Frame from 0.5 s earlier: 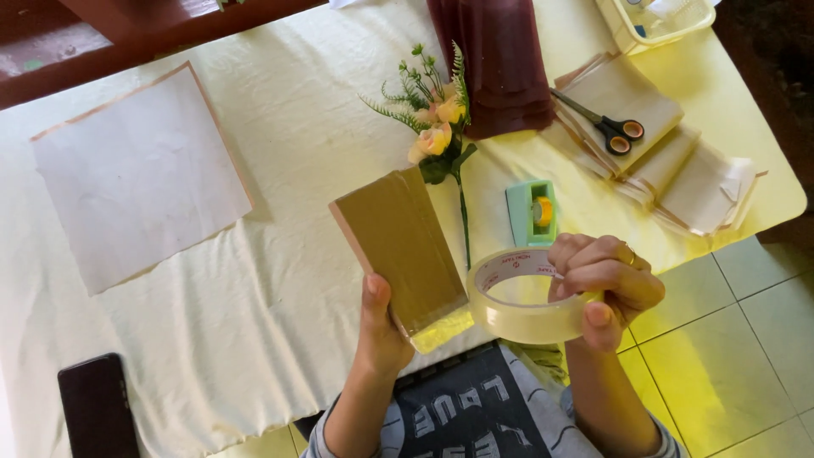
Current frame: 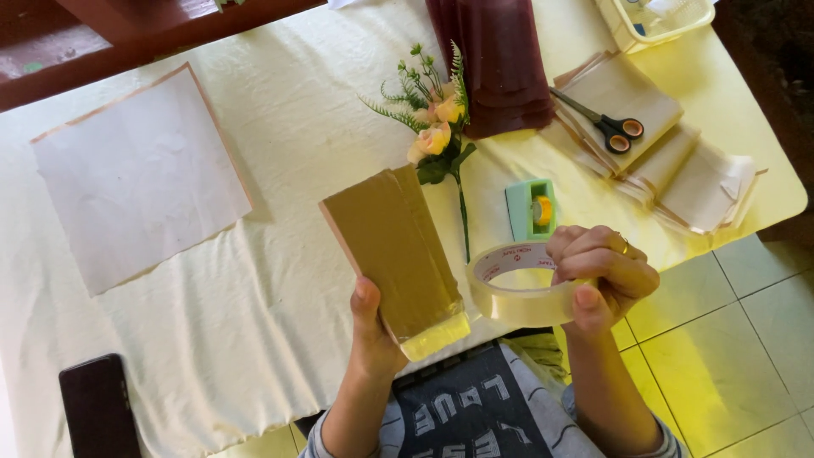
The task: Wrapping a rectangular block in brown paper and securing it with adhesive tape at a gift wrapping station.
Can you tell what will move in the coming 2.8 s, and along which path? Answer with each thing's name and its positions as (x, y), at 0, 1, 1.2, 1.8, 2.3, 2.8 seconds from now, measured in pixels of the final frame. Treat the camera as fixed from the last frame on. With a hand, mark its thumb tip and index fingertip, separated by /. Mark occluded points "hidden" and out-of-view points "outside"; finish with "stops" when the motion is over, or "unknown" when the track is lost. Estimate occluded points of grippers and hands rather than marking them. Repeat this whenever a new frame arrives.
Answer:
brown paper-wrapped rectangular block: (396, 260) (411, 247) (404, 247) (426, 263) (397, 262) (409, 261)
large roll of clear tape: (529, 284) (507, 281) (505, 283) (519, 319) (541, 297) (519, 292)
left hand: (364, 277)/(412, 229) (375, 276)/(370, 208) (443, 294)/(365, 217) (417, 300)/(408, 219) (412, 275)/(400, 235) (411, 274)/(418, 229)
right hand: (579, 293)/(556, 286) (525, 285)/(523, 278) (529, 292)/(524, 284) (555, 354)/(571, 283) (553, 344)/(574, 281) (537, 320)/(548, 271)

